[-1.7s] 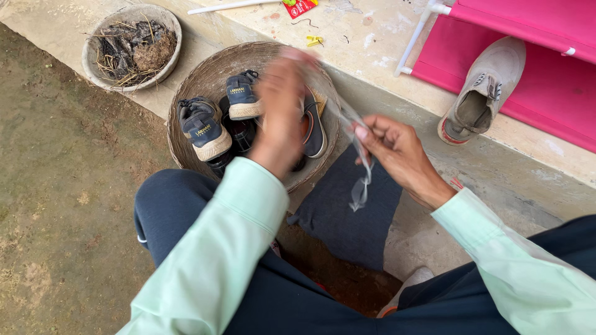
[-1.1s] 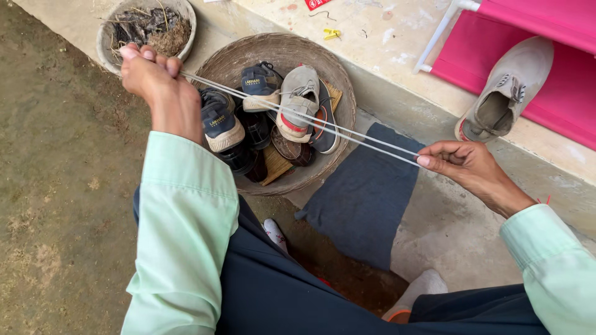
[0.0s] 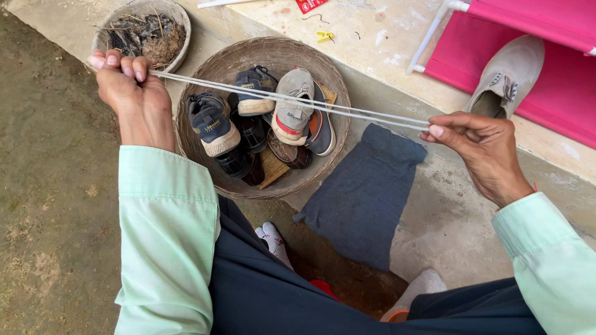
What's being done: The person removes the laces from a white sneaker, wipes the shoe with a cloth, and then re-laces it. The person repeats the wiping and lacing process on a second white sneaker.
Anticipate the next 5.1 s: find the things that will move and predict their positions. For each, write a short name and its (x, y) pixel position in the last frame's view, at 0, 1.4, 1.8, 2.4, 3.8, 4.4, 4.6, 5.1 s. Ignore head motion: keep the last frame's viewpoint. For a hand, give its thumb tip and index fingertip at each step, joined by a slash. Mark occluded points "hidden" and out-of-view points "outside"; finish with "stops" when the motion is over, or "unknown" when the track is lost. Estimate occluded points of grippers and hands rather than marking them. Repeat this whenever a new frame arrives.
grey-white shoelace: (291, 100) (274, 110) (276, 93) (344, 146) (363, 158) (328, 126) (324, 127) (352, 139)
left hand: (92, 54)/(103, 59) (75, 42)/(91, 33) (69, 44)/(85, 36) (301, 53)/(310, 60) (376, 109)/(384, 110) (292, 57)/(303, 57) (289, 50)/(302, 49) (361, 98)/(367, 103)
right hand: (436, 131)/(432, 121) (397, 132)/(390, 140) (411, 110)/(403, 103) (407, 108)/(394, 109) (383, 102)/(403, 70) (346, 150)/(329, 161) (355, 157)/(341, 158) (390, 142)/(375, 130)

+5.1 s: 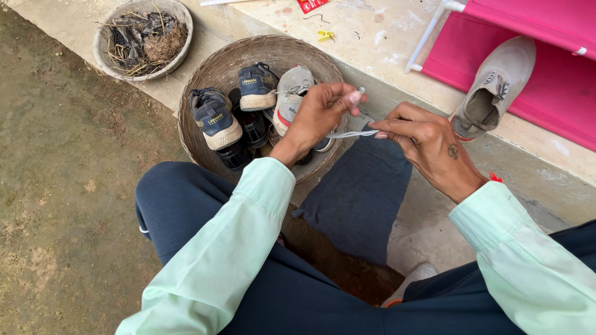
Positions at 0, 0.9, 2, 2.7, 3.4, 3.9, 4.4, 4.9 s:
grey-white shoelace: (349, 134) (359, 152) (367, 143) (365, 96) (383, 57) (382, 58) stops
left hand: (358, 95)/(364, 101) (377, 131)/(378, 132) (346, 143)/(344, 144) (316, 129)/(308, 108) (324, 128)/(317, 108) (315, 119)/(309, 98) (283, 112)/(275, 98) (286, 109)/(278, 98)
right hand: (385, 137)/(371, 126) (392, 135)/(375, 124) (402, 152)/(395, 150) (381, 112)/(376, 128) (380, 63)/(373, 75) (372, 70)/(376, 76) (345, 65)/(349, 82) (309, 102)/(308, 108)

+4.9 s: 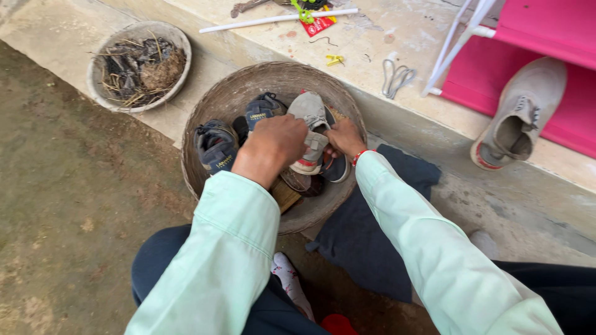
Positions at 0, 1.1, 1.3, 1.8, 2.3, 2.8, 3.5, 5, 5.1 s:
off-white sneaker with red heel stripe: (309, 130) (345, 159) (359, 185) (368, 172) (366, 122) (377, 126) (395, 134) (369, 194) (387, 157)
grey-white shoelace: (312, 120) (352, 176) (369, 187) (383, 173) (376, 144) (382, 144) (405, 140) hidden (377, 183)
left hand: (307, 151)/(297, 139) (362, 211)/(294, 149) (351, 222)/(309, 170) (363, 207)/(334, 186) (361, 158)/(376, 170) (341, 147)/(353, 142) (380, 136)/(399, 124) (388, 172)/(404, 152) (372, 167)/(388, 146)
right hand: (324, 133)/(322, 139) (398, 177)/(392, 165) (402, 196)/(401, 196) (397, 184)/(384, 180) (390, 164)/(382, 156) (388, 172)/(380, 165) (407, 191)/(402, 157) outside outside

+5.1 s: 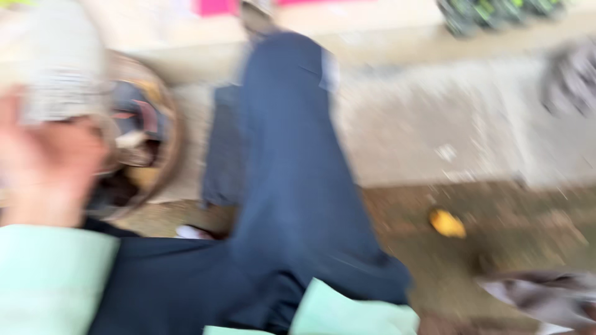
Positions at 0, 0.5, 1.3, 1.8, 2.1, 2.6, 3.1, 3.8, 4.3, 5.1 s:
off-white sneaker with red heel stripe: (65, 74) (85, 61) (56, 50) (88, 74) (102, 90) (126, 99) (111, 119) (128, 98) (127, 93) (102, 67)
light grey wiping cloth: (545, 298) (264, 2) (107, 78) (82, 25) (97, 46) (60, 93) (75, 83) (111, 47) (114, 46) (94, 80)
grey-white shoelace: (65, 100) (90, 77) (92, 91) (117, 92) (149, 104) hidden hidden (158, 96) (146, 92) (139, 93)
left hand: (19, 86)/(46, 64) (56, 76)/(84, 59) (72, 73)/(82, 68) (98, 78)/(108, 71) (128, 84)/(139, 90) (171, 112)/(165, 95) (156, 96)/(153, 88) (157, 97)/(155, 84) (143, 98)/(135, 84) (102, 91)/(102, 74)
right hand: (481, 251)/(489, 249) outside (107, 79)/(72, 37) (126, 44)/outside (144, 55)/(70, 33) (104, 90)/(40, 93) (127, 84)/(61, 79) (157, 59)/(93, 46) (162, 63)/(89, 39) (150, 78)/(76, 76)

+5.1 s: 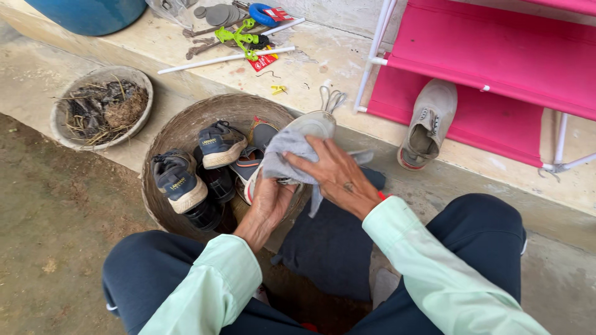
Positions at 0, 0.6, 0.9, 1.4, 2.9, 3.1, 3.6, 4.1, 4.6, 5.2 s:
off-white sneaker with red heel stripe: (293, 144) (290, 163) (292, 151) (291, 156) (289, 149) (277, 170) (315, 157) (276, 175) (289, 161) (285, 155)
light grey wiping cloth: (291, 158) (311, 143) (300, 147) (311, 127) (337, 120) (290, 153) (265, 173) (296, 155) (336, 137) (322, 153)
grey-white shoelace: (303, 170) (301, 170) (289, 176) (288, 163) (302, 160) hidden hidden hidden (300, 171) (295, 160)
left hand: (284, 161)/(289, 147) (293, 175)/(297, 156) (276, 163)/(284, 151) (273, 170)/(279, 160) (293, 166)/(294, 156) (302, 178)/(308, 173) (314, 195)/(315, 178) (303, 184)/(306, 176) (295, 178)/(297, 165) (287, 170)/(290, 158)
right hand: (327, 172)/(284, 154) (341, 158)/(302, 137) (326, 168)/(291, 145) (321, 159)/(315, 114) (347, 150)/(321, 119) (314, 171)/(284, 158) (300, 195)/(268, 189) (330, 181)/(296, 161) (346, 167)/(322, 132) (336, 172)/(306, 144)

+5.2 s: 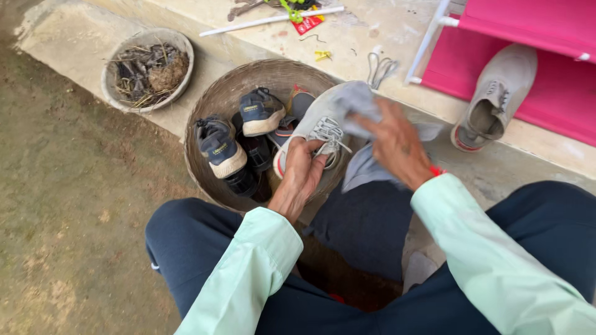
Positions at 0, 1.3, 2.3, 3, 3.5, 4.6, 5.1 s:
off-white sneaker with red heel stripe: (319, 128) (310, 108) (318, 120) (326, 120) (333, 117) (345, 123) (338, 129)
light grey wiping cloth: (365, 126) (366, 227) stops
grey-white shoelace: (330, 135) (311, 119) (324, 127) (329, 130) (328, 129) (345, 132) (355, 134)
left hand: (321, 145)/(323, 132) (300, 127)/(304, 112) (312, 129)/(319, 116) (323, 142)/(328, 125) (327, 146)/(332, 128) (334, 151)/(342, 131) (330, 151)/(334, 128)
right hand: (376, 149)/(345, 116) (362, 148)/(360, 134) (346, 133)/(341, 124) (345, 136)/(343, 126) (335, 153)/(334, 140) (385, 104)/(385, 104) (455, 75)/(451, 77)

